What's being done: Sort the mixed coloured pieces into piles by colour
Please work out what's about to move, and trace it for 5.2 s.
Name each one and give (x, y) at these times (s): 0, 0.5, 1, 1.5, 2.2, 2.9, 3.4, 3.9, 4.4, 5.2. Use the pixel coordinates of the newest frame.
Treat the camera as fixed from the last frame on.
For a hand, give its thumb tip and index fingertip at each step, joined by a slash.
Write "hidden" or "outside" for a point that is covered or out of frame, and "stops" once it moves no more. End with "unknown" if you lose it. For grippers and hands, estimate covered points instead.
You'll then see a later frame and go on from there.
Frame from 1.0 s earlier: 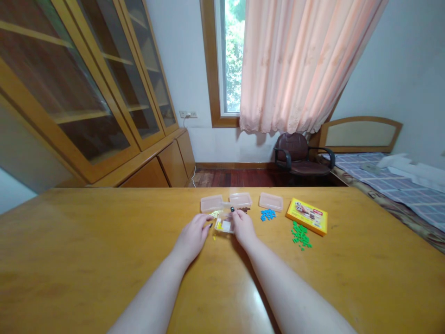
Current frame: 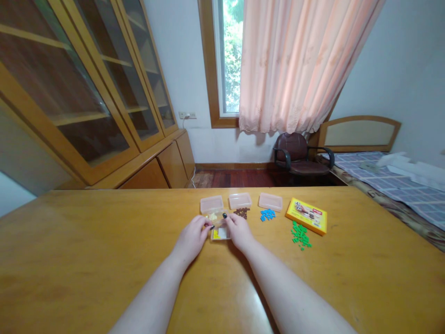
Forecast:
small clear plastic box with label: (220, 230) (226, 223) (221, 230) (229, 221) (227, 223) (221, 229) (222, 225) (221, 225) (219, 221) (216, 222)
left hand: (210, 226)/(212, 227) (214, 237)/(214, 236) (211, 224)/(213, 225) (214, 232)/(219, 228) (215, 232)/(217, 233) (213, 225)/(218, 223) (220, 235)/(214, 209) (218, 232)/(215, 217) (215, 224)/(212, 210) (213, 221)/(215, 217)
right hand: (226, 217)/(224, 226) (234, 211)/(230, 217) (227, 216)/(224, 224) (237, 209)/(233, 215) (236, 210)/(232, 216) (227, 216)/(224, 223) (228, 212)/(226, 217) (230, 210)/(225, 218) (225, 213)/(228, 215) (218, 220)/(220, 222)

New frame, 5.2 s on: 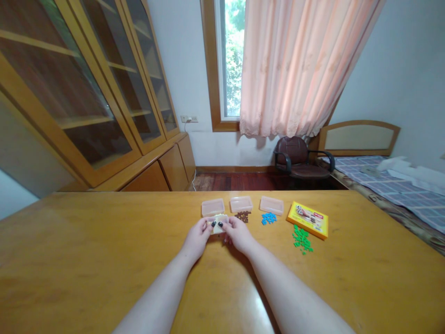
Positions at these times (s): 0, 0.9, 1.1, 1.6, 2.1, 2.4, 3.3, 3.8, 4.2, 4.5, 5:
small clear plastic box with label: (217, 225) (181, 216) (180, 214) stops
translucent pinkish plastic box: (213, 207) (213, 207) (213, 207) (213, 207) (208, 208) (206, 209) (217, 213) (218, 219) (217, 219) (217, 223) (216, 224)
pile of pale yellow pieces: (218, 216) (218, 216) (218, 216) (218, 216) (218, 216) (218, 216) (217, 224) (217, 230) (219, 231) (217, 237) (218, 238)
left hand: (214, 224)/(217, 220) (174, 215)/(171, 216) (180, 217)/(171, 210) (201, 223)/(196, 209) (199, 221)/(200, 214) (200, 226)/(204, 212) (211, 229)/(215, 217) (209, 225)/(211, 215) (211, 228)/(209, 216) (209, 227)/(209, 225) (211, 227)/(203, 216)
right hand: (219, 223)/(221, 225) (223, 221)/(222, 225) (223, 221)/(221, 226) (222, 222)/(221, 227) (222, 222)/(220, 228) (221, 221)/(220, 228) (228, 217)/(226, 221) (229, 217)/(226, 213) (225, 220)/(222, 216) (228, 217)/(224, 223) (227, 217)/(223, 221)

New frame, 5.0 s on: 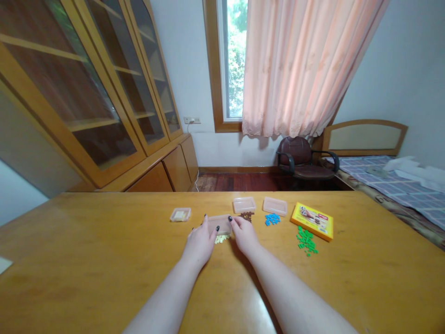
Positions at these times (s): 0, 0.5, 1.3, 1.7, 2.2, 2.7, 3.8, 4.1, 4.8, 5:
left hand: (214, 228)/(206, 216) (213, 228)/(210, 223) (214, 226)/(211, 215) (220, 229)/(212, 210) (224, 231)/(217, 211) (214, 223)/(212, 210) (218, 221)/(215, 212) (215, 219)/(214, 215) (218, 221)/(210, 213) (218, 221)/(208, 212)
right hand: (230, 218)/(226, 221) (229, 221)/(225, 219) (232, 218)/(229, 216) (233, 218)/(230, 211) (228, 222)/(230, 210) (223, 229)/(225, 212) (224, 228)/(223, 221) (225, 225)/(224, 227) (228, 224)/(227, 228) (228, 223)/(228, 228)

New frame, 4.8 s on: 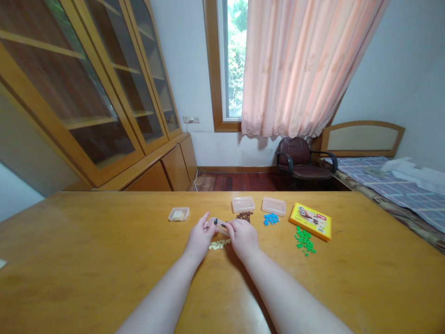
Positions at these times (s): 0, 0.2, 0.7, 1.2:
right hand: (226, 224)/(226, 228) (227, 223)/(227, 228) (236, 215)/(231, 219) (243, 209)/(237, 216)

